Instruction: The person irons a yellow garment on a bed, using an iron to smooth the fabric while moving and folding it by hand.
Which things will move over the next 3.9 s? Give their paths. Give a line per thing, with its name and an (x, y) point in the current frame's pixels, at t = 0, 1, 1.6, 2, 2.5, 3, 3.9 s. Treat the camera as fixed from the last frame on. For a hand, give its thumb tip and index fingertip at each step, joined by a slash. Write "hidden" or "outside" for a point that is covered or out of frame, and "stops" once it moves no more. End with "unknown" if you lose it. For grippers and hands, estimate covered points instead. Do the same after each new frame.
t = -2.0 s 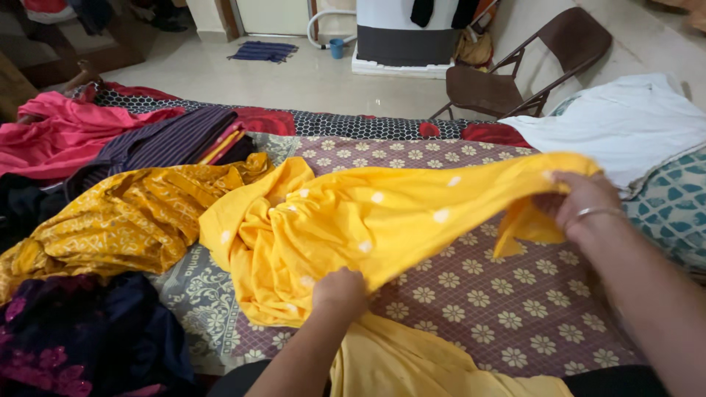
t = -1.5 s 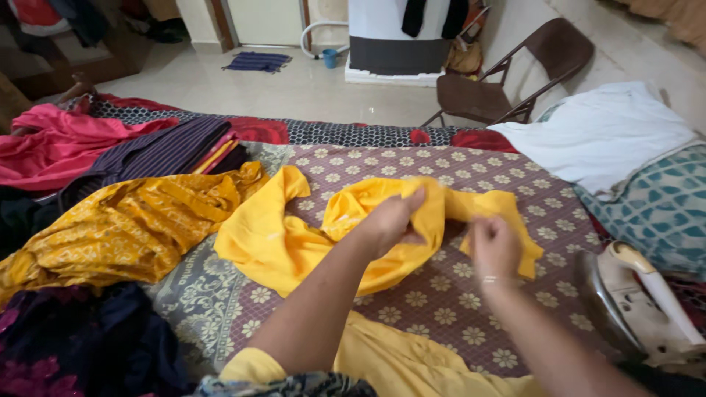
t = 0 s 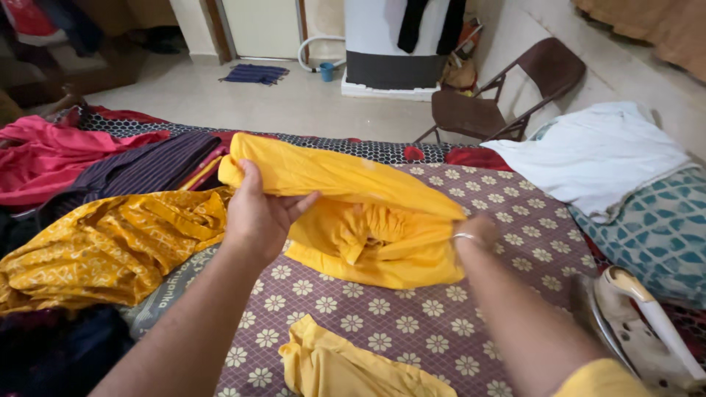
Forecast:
yellow garment with white spots: (353, 210) (308, 286) (317, 253) (321, 124) (368, 213) (360, 214) (368, 254)
left hand: (242, 157)/(283, 155) (264, 272)/(238, 282) (281, 216)/(288, 232) (249, 112)/(251, 130) (282, 250)/(291, 257) (305, 256)/(303, 255) (329, 270)/(316, 287)
right hand: (440, 209)/(462, 209) (469, 297)/(468, 272) (455, 265)/(453, 251) (492, 159)/(510, 140) (532, 282)/(532, 277) (492, 271)/(490, 262) (472, 250)/(478, 241)

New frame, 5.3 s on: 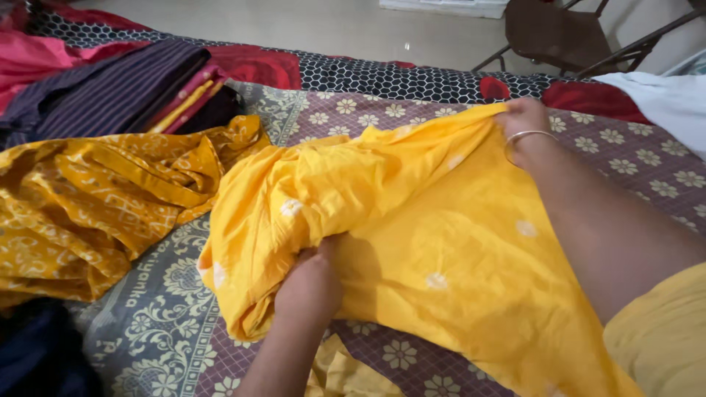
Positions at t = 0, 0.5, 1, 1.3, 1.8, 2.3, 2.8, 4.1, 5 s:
yellow garment with white spots: (392, 226) (427, 238) (435, 241) (437, 240) (422, 230) (437, 240) (444, 246) (394, 202) (395, 231)
cream electric iron: outside outside outside outside outside outside outside (424, 277) (423, 322)
left hand: (327, 272)/(333, 237) (416, 317)/(430, 310) (482, 382)/(492, 368) outside/(498, 377) (432, 300)/(418, 247) (467, 307)/(447, 254) (475, 315)/(448, 265) (331, 260)/(329, 238) (332, 266)/(325, 248)
right hand: (493, 116)/(497, 107) (572, 215)/(584, 210) (634, 268)/(640, 269) (656, 290)/(664, 276) (489, 210)/(500, 175) outside outside (394, 239)/(427, 241) (394, 302)/(424, 289)

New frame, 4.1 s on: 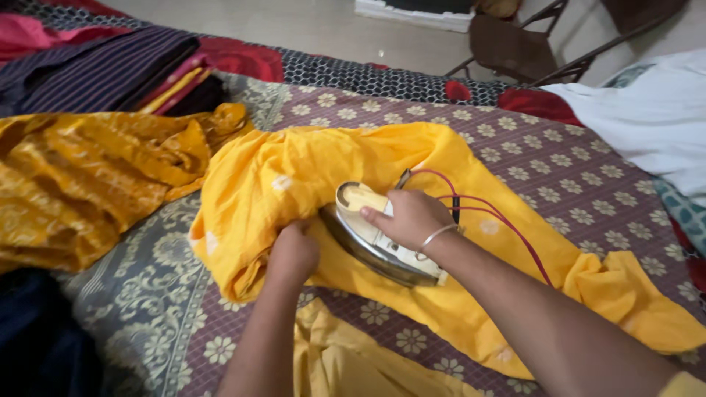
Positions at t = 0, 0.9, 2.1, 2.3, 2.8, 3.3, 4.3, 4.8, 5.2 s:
yellow garment with white spots: (364, 187) (365, 212) (370, 214) (374, 217) (370, 210) (378, 212) (385, 212) (381, 214) (370, 205)
cream electric iron: (386, 240) (386, 279) (453, 213) (510, 256) (471, 166) (563, 239) (604, 226) (642, 226) (642, 226)
left hand: (307, 239)/(306, 221) (308, 242)/(301, 228) (418, 263)/(400, 225) (419, 265)/(400, 227) (450, 247)/(435, 207) (452, 251)/(435, 212) (377, 236)/(367, 235) (361, 247)/(340, 249) (328, 228)/(317, 215)
right hand: (362, 214)/(391, 218) (362, 267)/(389, 258) (434, 187)/(464, 190) (492, 227)/(521, 233) (461, 135)/(485, 146) (549, 206)/(575, 218) (595, 194)/(627, 216) (487, 174)/(509, 150) (453, 142)/(451, 143)

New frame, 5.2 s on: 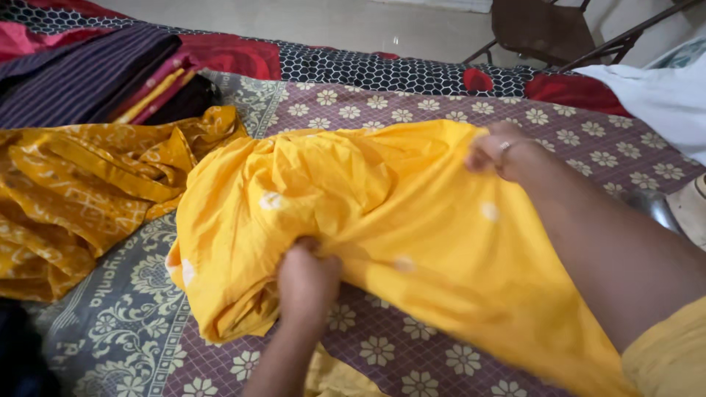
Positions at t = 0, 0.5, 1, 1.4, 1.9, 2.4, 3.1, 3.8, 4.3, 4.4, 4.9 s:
yellow garment with white spots: (381, 226) (365, 225) (369, 220) (370, 220) (366, 227) (373, 226) (376, 232) (376, 238) (397, 238) (396, 230) (396, 230)
cream electric iron: (682, 215) (682, 215) (682, 215) (682, 215) (682, 215) (682, 215) (682, 215) (682, 215) (682, 215) (682, 215) outside
left hand: (330, 258)/(318, 242) (309, 249)/(274, 217) (381, 300)/(389, 285) (372, 304)/(374, 290) (405, 309)/(413, 292) (362, 263)/(355, 256) (331, 273)/(324, 230) (337, 259)/(316, 218) (381, 257)/(383, 237) (448, 283)/(452, 263) (425, 308)/(425, 288)
right hand: (475, 149)/(473, 149) (504, 165)/(506, 158) (655, 380)/(645, 346) (696, 392)/(677, 382) (654, 367)/(663, 344) outside outside (457, 160)/(469, 148) (541, 231)/(540, 235) (604, 240)/(599, 237) (702, 212)/outside

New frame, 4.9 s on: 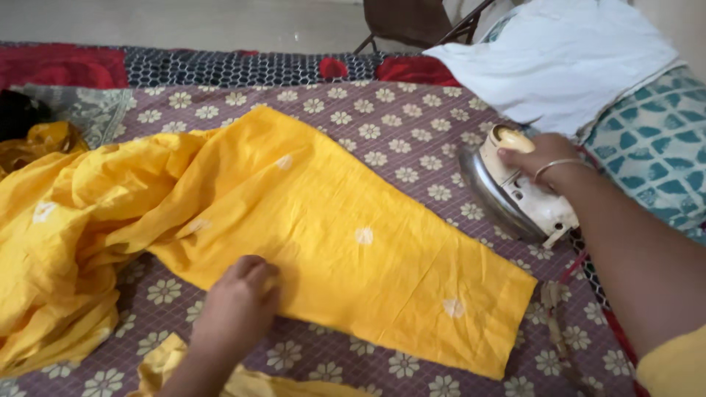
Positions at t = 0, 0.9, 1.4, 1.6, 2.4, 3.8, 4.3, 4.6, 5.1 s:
yellow garment with white spots: (243, 221) (219, 222) (235, 226) (233, 231) (212, 238) stops
cream electric iron: (521, 187) (321, 273) (332, 296) (352, 310) (326, 311) (399, 296) (327, 216) (405, 254) (378, 199)
left hand: (276, 289)/(276, 271) (212, 256)/(217, 240) (228, 262)/(228, 242) (227, 258)/(226, 242) (46, 243)/(147, 191) (284, 279)/(274, 257) (284, 285)/(272, 258) (283, 286)/(271, 259) (289, 286)/(273, 259)
right hand: (501, 160)/(522, 169) (286, 264)/(319, 246) (297, 289)/(325, 267) (317, 317)/(349, 287) (282, 296)/(323, 269) (375, 280)/(409, 255) (301, 196)/(330, 178) (385, 237)/(412, 216) (357, 175)/(381, 159)

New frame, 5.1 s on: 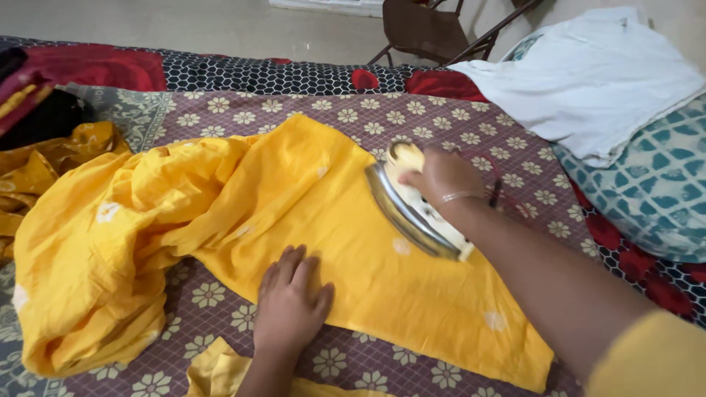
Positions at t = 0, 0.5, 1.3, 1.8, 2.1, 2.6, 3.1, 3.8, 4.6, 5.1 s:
yellow garment with white spots: (259, 226) (259, 226) (259, 226) (259, 226) (259, 226) (259, 226) (259, 226) (234, 223) (221, 237) (270, 223)
cream electric iron: (419, 204) (481, 233) (492, 288) (531, 353) (524, 367) (553, 309) (600, 256) (639, 285) stops
left hand: (328, 285)/(312, 257) (333, 289)/(317, 257) (384, 317)/(372, 269) (375, 310)/(365, 267) (375, 310)/(364, 268) (375, 313)/(367, 267) (344, 294)/(334, 266) (64, 222)/(74, 225) (66, 244)/(54, 235) (56, 90)/outside
right hand: (400, 179)/(424, 165) (457, 205)/(479, 195) (464, 266)/(486, 252) (509, 342)/(524, 307) (522, 379)/(513, 323) (534, 292)/(551, 263) (574, 230)/(609, 207) (484, 346)/(474, 333) (543, 259)/(537, 261) (548, 219)/(540, 224)

